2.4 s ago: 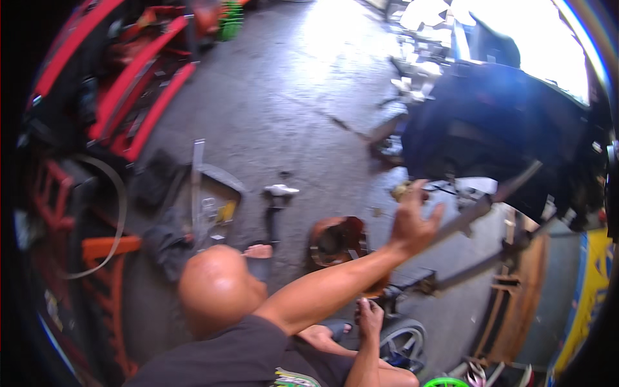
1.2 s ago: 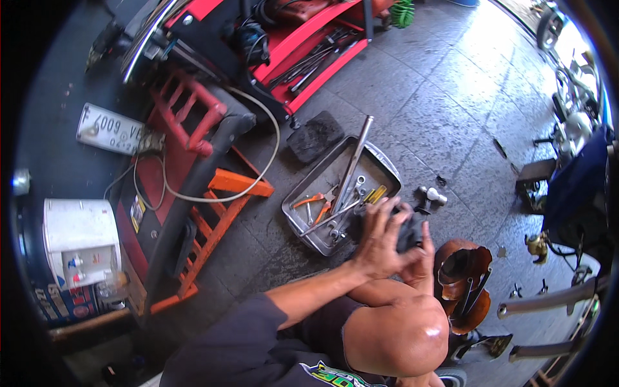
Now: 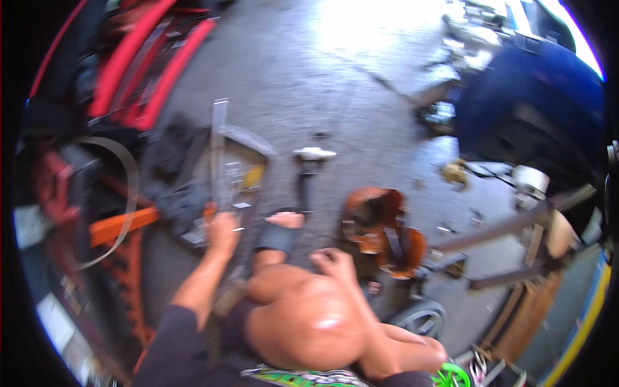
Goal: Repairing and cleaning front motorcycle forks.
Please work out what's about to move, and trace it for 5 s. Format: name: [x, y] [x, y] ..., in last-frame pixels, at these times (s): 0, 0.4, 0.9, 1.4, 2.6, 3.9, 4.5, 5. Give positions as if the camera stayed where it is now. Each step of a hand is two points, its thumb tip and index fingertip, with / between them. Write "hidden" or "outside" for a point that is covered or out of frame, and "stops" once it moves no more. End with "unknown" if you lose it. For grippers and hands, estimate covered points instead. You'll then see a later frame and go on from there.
L-shaped hex key: hidden [233, 197] [245, 222] [417, 183] hidden [536, 235] [486, 182] [495, 177]
left hand: [234, 219]/[232, 220] [234, 221]/[228, 221] [225, 233]/[224, 229] [400, 187]/[400, 169] [506, 203]/[506, 198] [508, 221]/[524, 212] [442, 182]/[449, 172] [453, 170]/[461, 161]
right hand: [316, 256]/[317, 256] [314, 261]/[315, 261] [308, 242]/[313, 228] [392, 211]/[389, 203] [448, 223]/[455, 214] [538, 254]/[535, 242] [496, 194]/[484, 181] [501, 195]/[493, 180]

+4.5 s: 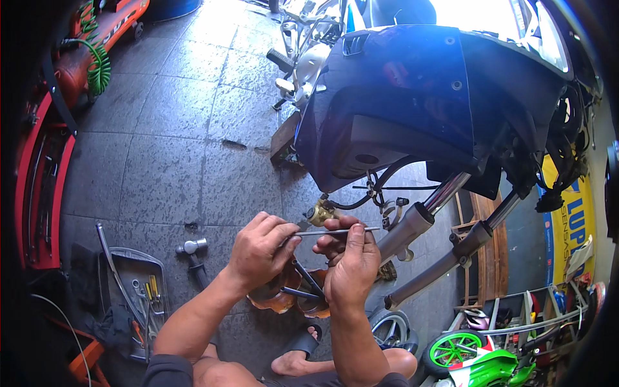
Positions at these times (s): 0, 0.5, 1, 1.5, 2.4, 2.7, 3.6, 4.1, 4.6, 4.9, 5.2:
L-shaped hex key: [331, 231] [337, 221] [349, 209] [307, 193] [300, 194] [304, 194] [297, 199] [294, 196] [278, 200] [294, 246] [305, 275]
gold brake caliper with hose: [321, 213] [321, 213] [321, 213] hidden hidden hidden hidden hidden hidden hidden [343, 209]
left hand: [297, 240]/[298, 229] [302, 225]/[304, 214] [321, 205]/[328, 192] [363, 219]/[371, 213] [361, 220]/[365, 218] [362, 223]/[365, 221] [373, 220]/[367, 215] [356, 218]/[355, 213] [356, 218]/[358, 207] [346, 210]/[344, 202] [345, 201]/[345, 195]
right hand: [358, 226]/[340, 219] [369, 220]/[353, 210] [362, 213]/[351, 199] [335, 214]/[336, 198] [316, 212]/[317, 198] [323, 217]/[329, 199] [323, 215]/[328, 201] [330, 217]/[328, 205] [314, 210]/[305, 199] [247, 261]/[242, 263] [243, 297]/[239, 299]

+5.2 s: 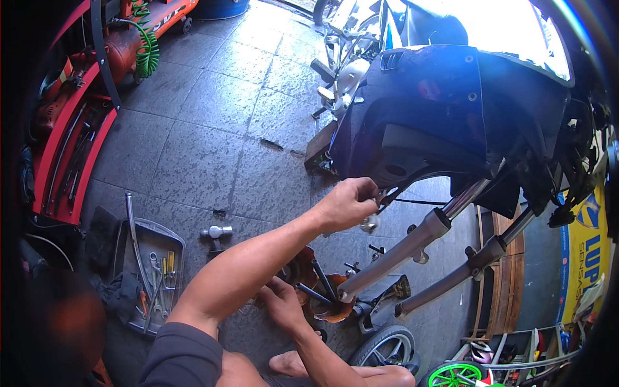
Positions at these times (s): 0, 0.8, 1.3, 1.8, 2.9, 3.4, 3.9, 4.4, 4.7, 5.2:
L-shaped hex key: [323, 273] [335, 335] [382, 325] hidden hidden hidden hidden hidden hidden hidden
silver fork leg: [399, 253] [399, 253] [399, 253] [399, 253] [377, 243] [371, 240] [377, 244] [375, 244] [378, 243] [385, 247]
silver fork leg: [455, 276] [455, 276] [455, 276] [455, 276] [455, 276] [451, 279] [423, 294] [425, 296] [425, 298] [423, 292]
gold brake caliper with hose: [368, 215] [353, 207] stops
left hand: [371, 204]/[372, 200] [327, 338]/[333, 321] outside/[479, 372] outside/[403, 377] [419, 211]/[410, 202] [394, 230]/[385, 213] [396, 230]/[388, 214] [395, 234]/[388, 230] [397, 233]/[388, 230] [398, 233]/[397, 229]
right hand: [259, 283]/[254, 285] [342, 326]/[335, 329] [376, 321]/[370, 318] [190, 286]/[191, 288] [415, 307]/[421, 298] [438, 241]/[440, 242] [410, 267]/[414, 266] [410, 272]/[415, 265] [410, 272]/[413, 271] [394, 279]/[395, 281]

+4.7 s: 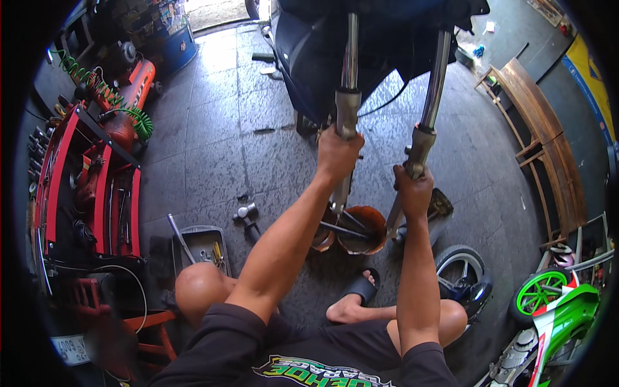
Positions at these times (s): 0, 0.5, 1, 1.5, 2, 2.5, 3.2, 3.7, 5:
ball-peen hammer with black handle: [247, 222] [247, 222] [247, 222] [247, 222] [247, 222] [247, 222] [247, 222] [246, 225] [349, 263]
steel axle rod: hidden hidden hidden hidden hidden hidden hidden [201, 251] [362, 213]
silver fork leg: [343, 149] [343, 147] [343, 147] [344, 148] [349, 151] [349, 151] [349, 151] [349, 151] [360, 148]
left hand: [358, 135]/[353, 137] [355, 133]/[354, 131] [356, 133]/[355, 134] [361, 134]/[356, 140] [225, 175]/[217, 174] [216, 283]/[215, 283] [221, 265]/[217, 266] [207, 254]/[204, 253] [359, 198]/[351, 184]
right hand: [397, 167]/[403, 165] [388, 180]/[395, 184] [390, 180]/[396, 184] [395, 180]/[400, 184] [460, 207]/[458, 200] [376, 229]/[373, 227] [318, 258]/[317, 258] [261, 255]/[272, 243] [359, 303]/[368, 295]

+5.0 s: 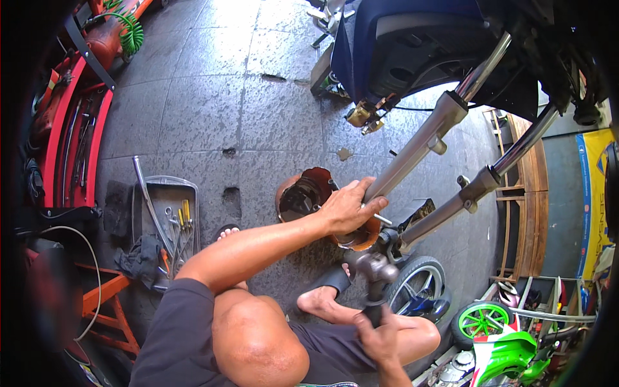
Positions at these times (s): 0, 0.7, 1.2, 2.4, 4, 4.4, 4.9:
ball-peen hammer with black handle: [375, 285] [442, 219] [424, 225] [329, 298] [302, 293] [279, 272] [280, 274]
left hand: [385, 203]/[373, 180] [383, 199]/[372, 183] [379, 199]/[371, 183] [344, 187]/[344, 197] [327, 166]/[338, 176] [307, 167]/[320, 176] [293, 155]/[313, 164]
right hand: [356, 313]/[363, 306] [423, 261]/[427, 249] [410, 261]/[415, 247] [323, 316]/[329, 300] [293, 308]/[300, 299] [284, 293]/[288, 278] [285, 290]/[293, 279]

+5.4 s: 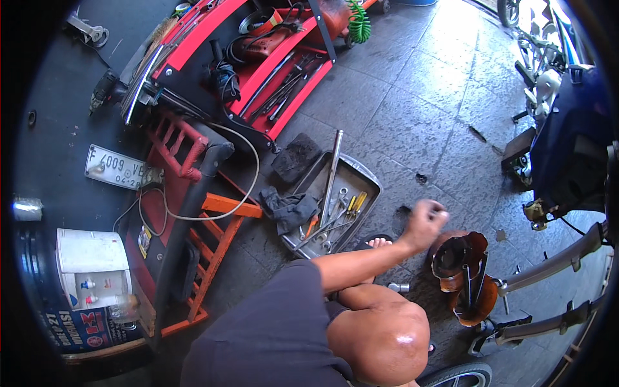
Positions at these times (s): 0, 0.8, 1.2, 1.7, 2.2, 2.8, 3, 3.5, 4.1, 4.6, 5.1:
dark grey rag: [287, 209] [377, 210] [391, 208] [360, 191] [301, 213] [301, 213] [301, 213] [301, 213] hidden hidden hidden
steel axle rod: [505, 299] [505, 299] [505, 299] [505, 299] [505, 299] [473, 226] [452, 217] [482, 302] [489, 345] [501, 334] [497, 361]
left hand: [442, 214]/[440, 213] [372, 200]/[385, 197] [374, 205]/[384, 185] [346, 185]/[342, 184] [391, 223]/[394, 214] [449, 224]/[440, 227] [425, 214]/[420, 228] [389, 247]/[384, 250] [342, 265]/[337, 250] [404, 150]/[397, 147] [560, 318]/[565, 290]
right hand: [393, 317]/[402, 313] [386, 207]/[365, 202] [394, 202]/[389, 214] [389, 242]/[389, 239] [480, 299]/[478, 293] [395, 307]/[393, 305] [416, 280]/[412, 277] [432, 235]/[413, 242] [485, 341]/[482, 347] [489, 336]/[486, 338] [489, 378]/[481, 380]

